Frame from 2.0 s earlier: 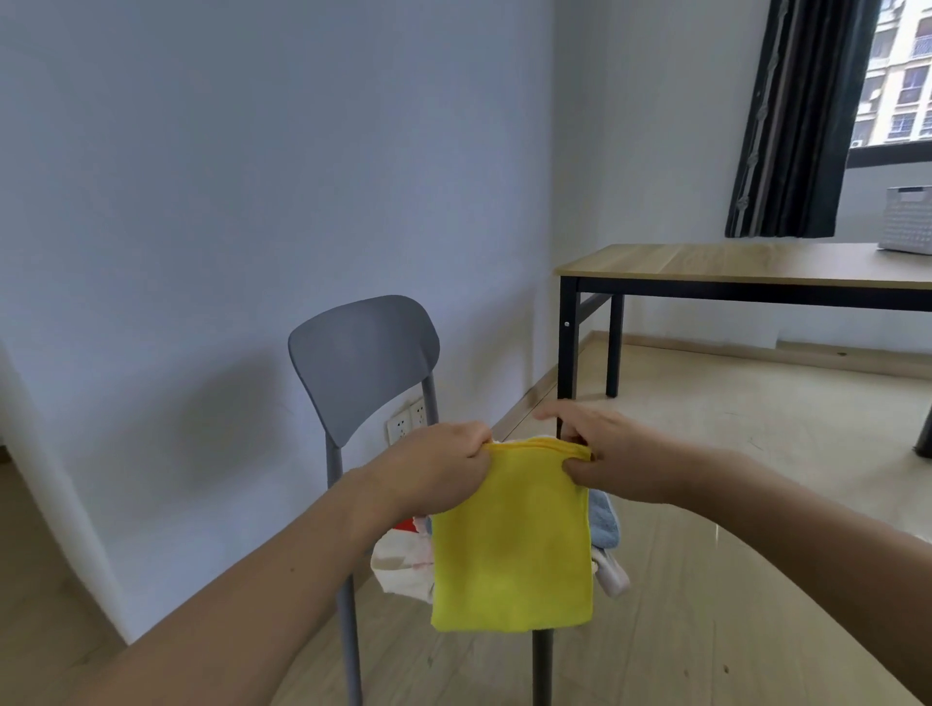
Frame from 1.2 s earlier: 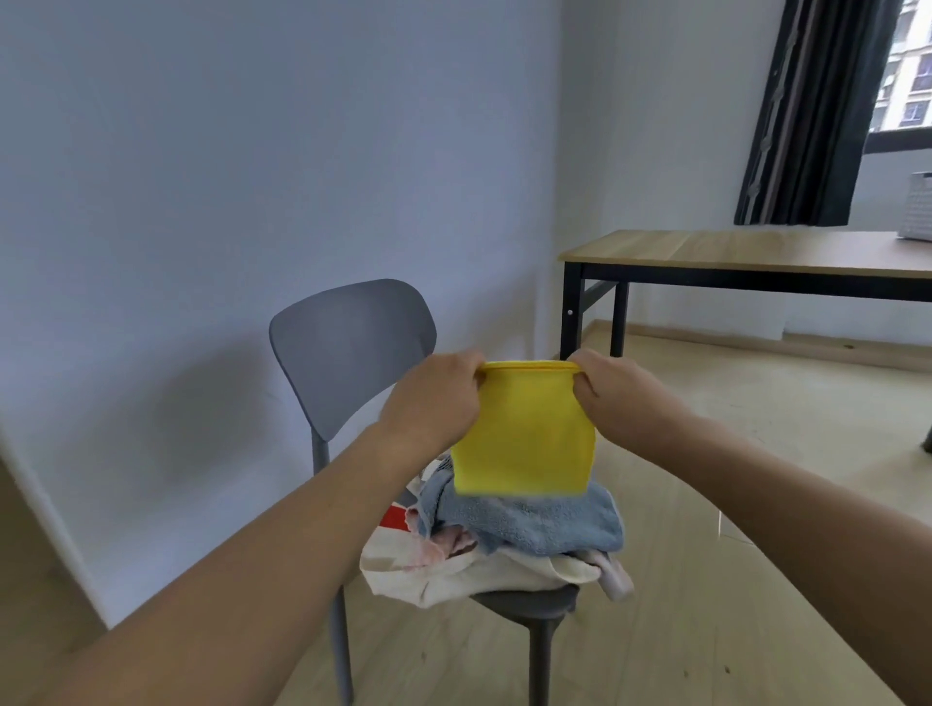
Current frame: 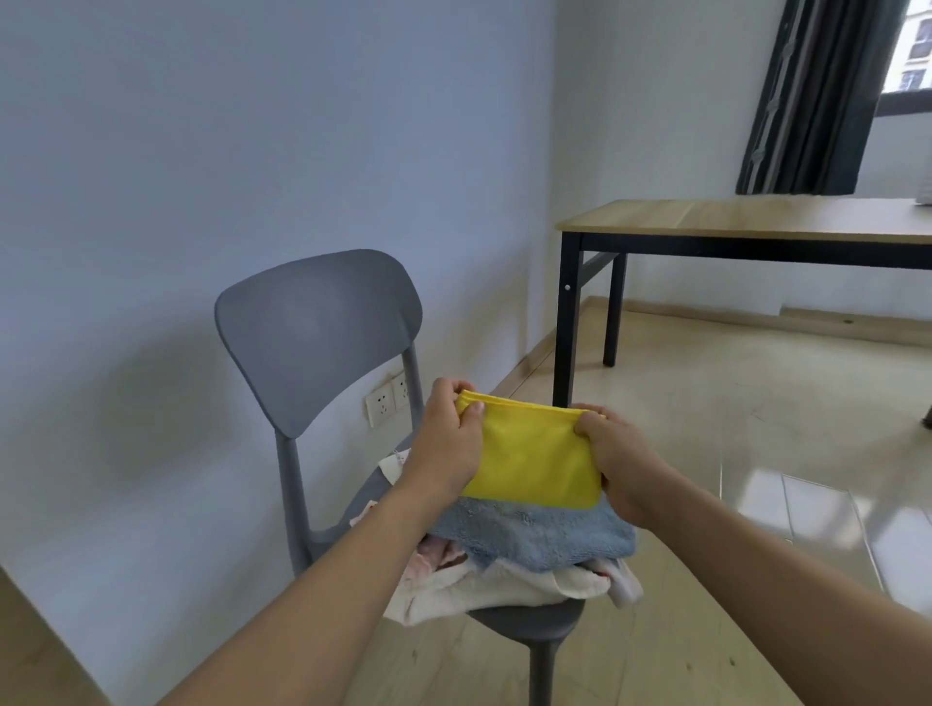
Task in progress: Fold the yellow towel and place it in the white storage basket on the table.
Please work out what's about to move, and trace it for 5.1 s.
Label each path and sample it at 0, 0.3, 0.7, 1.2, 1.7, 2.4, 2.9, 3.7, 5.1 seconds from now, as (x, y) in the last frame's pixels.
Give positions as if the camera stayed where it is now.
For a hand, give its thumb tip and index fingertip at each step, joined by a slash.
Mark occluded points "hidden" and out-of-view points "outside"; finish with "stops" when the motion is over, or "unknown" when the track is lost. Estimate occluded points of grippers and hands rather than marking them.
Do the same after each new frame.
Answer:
yellow towel: (530, 453) (558, 432) (597, 385) outside outside outside outside outside outside
left hand: (476, 394)/(478, 387) (496, 352)/(501, 363) (562, 339)/(556, 355) outside outside outside outside outside outside
right hand: (576, 424)/(561, 416) (594, 381)/(579, 409) (642, 350)/(634, 359) outside outside outside outside outside outside

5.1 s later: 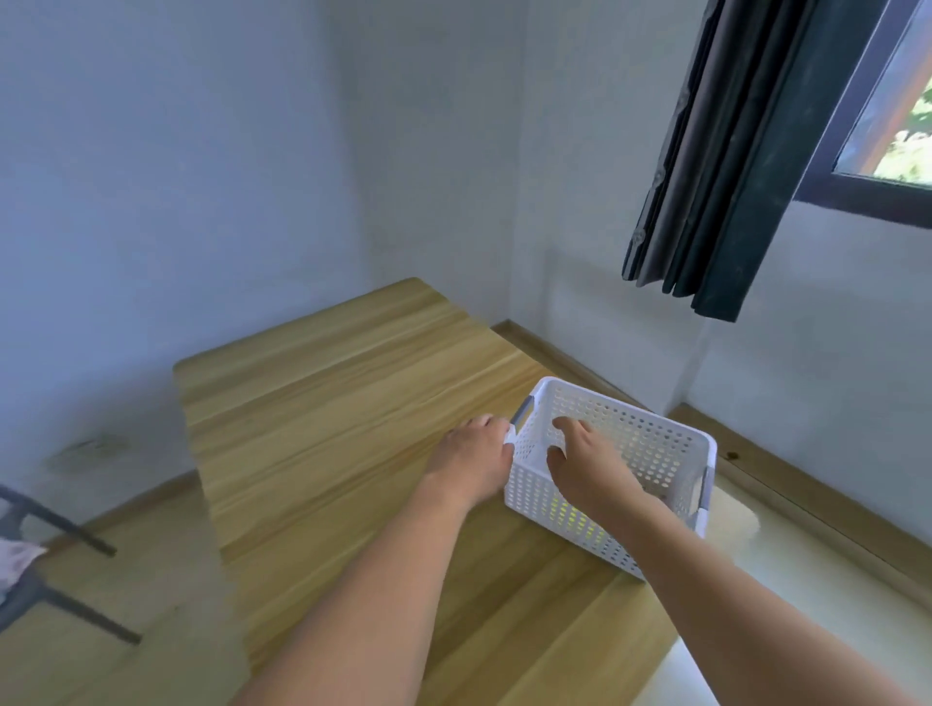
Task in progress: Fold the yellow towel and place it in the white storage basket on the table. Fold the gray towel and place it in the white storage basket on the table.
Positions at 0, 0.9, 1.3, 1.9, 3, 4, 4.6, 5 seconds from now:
left hand: (508, 437)/(504, 427) outside outside outside outside outside outside outside
right hand: (555, 445)/(555, 420) outside/(59, 484) outside outside outside outside outside outside

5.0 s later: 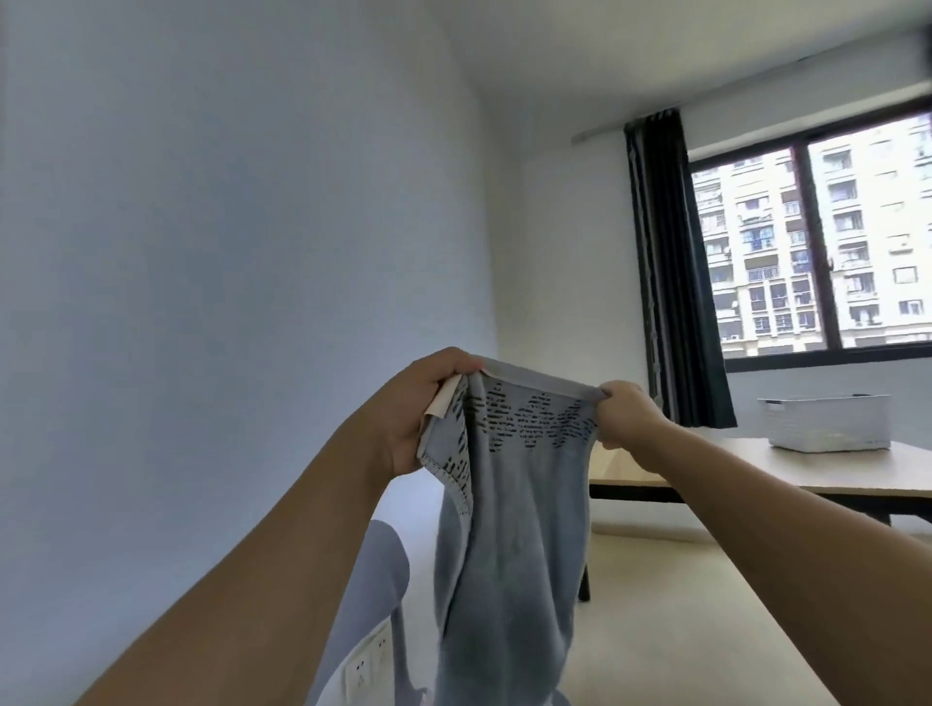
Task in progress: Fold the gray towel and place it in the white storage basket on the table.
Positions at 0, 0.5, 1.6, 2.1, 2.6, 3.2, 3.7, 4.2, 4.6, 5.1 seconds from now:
gray patterned towel: (513, 531) (516, 387) (503, 194) (551, 234) (461, 326) (443, 395) (436, 591) outside outside outside
left hand: (485, 366)/(501, 386) (475, 169)/(463, 200) (467, 15)/(467, 48) (414, 69)/(408, 99) (402, 184)/(411, 193) (384, 248)/(388, 234) (398, 430)/(398, 443) outside (416, 626)/(417, 637) (429, 691)/(438, 687)
right hand: (609, 412)/(592, 417) (587, 252)/(561, 247) outside/(492, 27) (535, 7)/(521, 30) (527, 207)/(526, 208) (490, 245)/(482, 235) (504, 456)/(497, 461) unknown

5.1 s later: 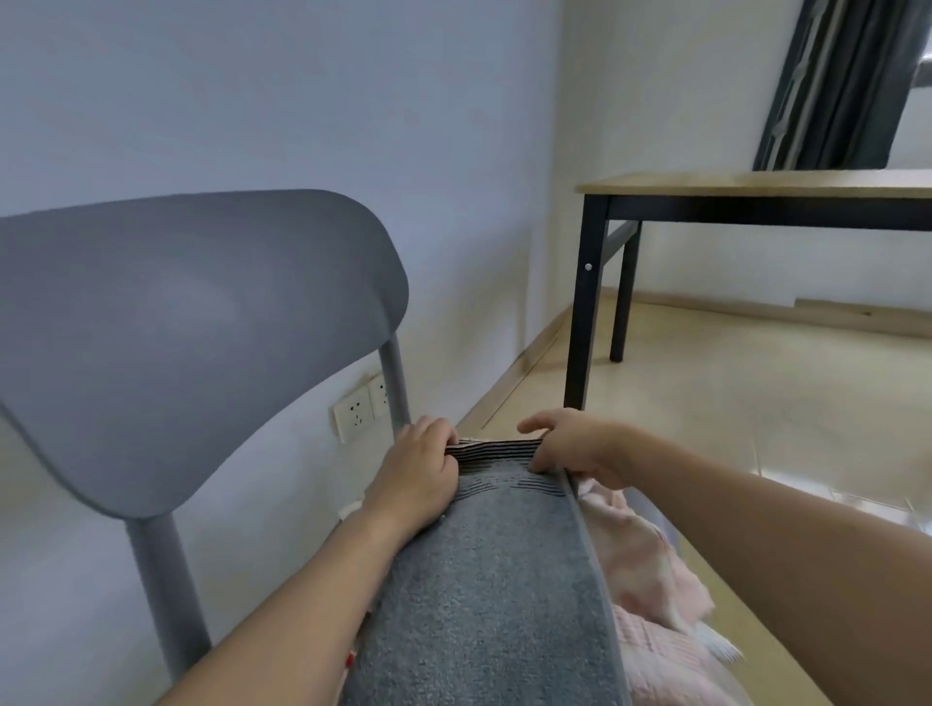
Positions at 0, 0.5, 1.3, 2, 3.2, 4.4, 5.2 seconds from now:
gray patterned towel: (492, 582) (507, 665) hidden hidden (547, 591) (569, 637) (583, 571)
left hand: (440, 453)/(454, 450) (446, 389)/(486, 378) unknown
right hand: (535, 469)/(515, 439) (623, 426)/(635, 403) unknown

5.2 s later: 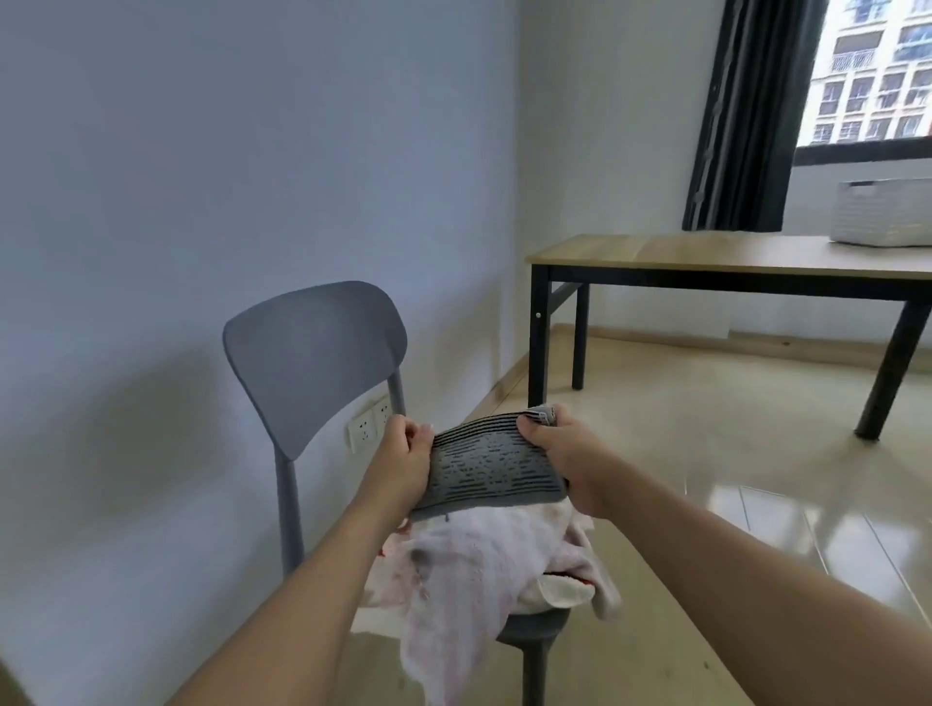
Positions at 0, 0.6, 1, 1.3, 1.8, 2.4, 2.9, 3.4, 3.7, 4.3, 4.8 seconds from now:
gray patterned towel: (491, 464) (550, 414) (550, 410) (565, 321) outside outside outside outside outside outside (883, 204)
left hand: (428, 418)/(424, 436) (493, 380)/(488, 390) (522, 384)/(516, 389) (534, 289)/(537, 288) outside/(692, 11) outside/(897, 5) outside outside outside outside (882, 200)/(862, 208)
right hand: (516, 422)/(519, 422) (596, 337)/(597, 368) (576, 372)/(580, 392) (590, 303)/(581, 337) outside/(789, 11) outside outside outside outside outside (875, 197)/(865, 204)

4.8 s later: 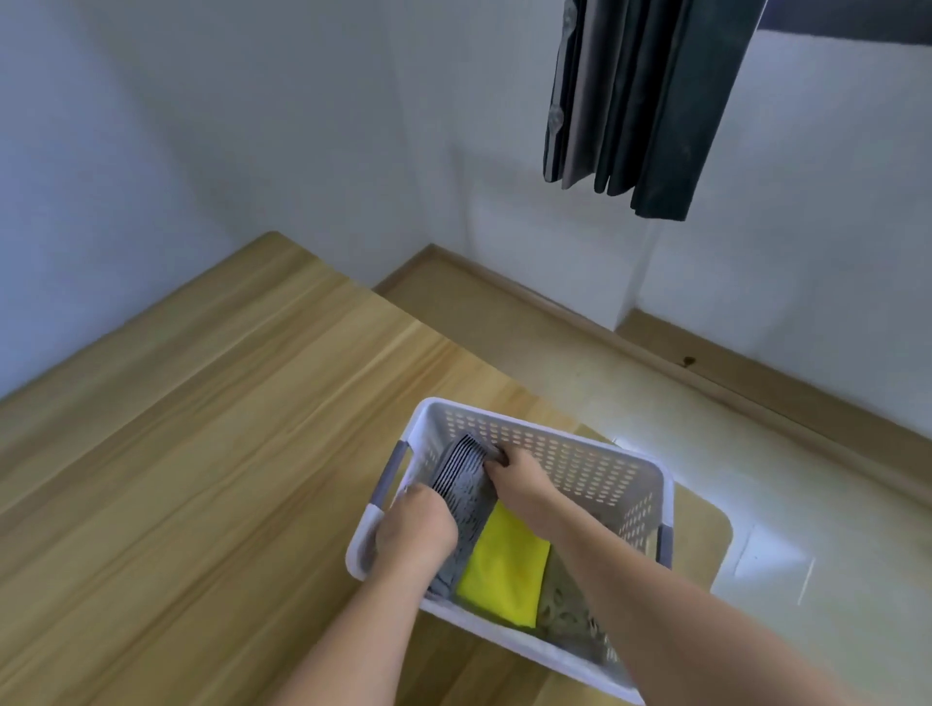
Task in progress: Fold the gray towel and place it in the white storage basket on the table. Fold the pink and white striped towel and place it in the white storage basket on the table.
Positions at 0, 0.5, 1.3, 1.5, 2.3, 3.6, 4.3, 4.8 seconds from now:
left hand: (426, 518)/(411, 500) (428, 544)/(427, 511) (378, 560)/(371, 524) outside/(221, 644) outside outside outside outside
right hand: (489, 460)/(479, 457) (479, 478)/(486, 458) (462, 553)/(478, 492) outside/(378, 653) unknown

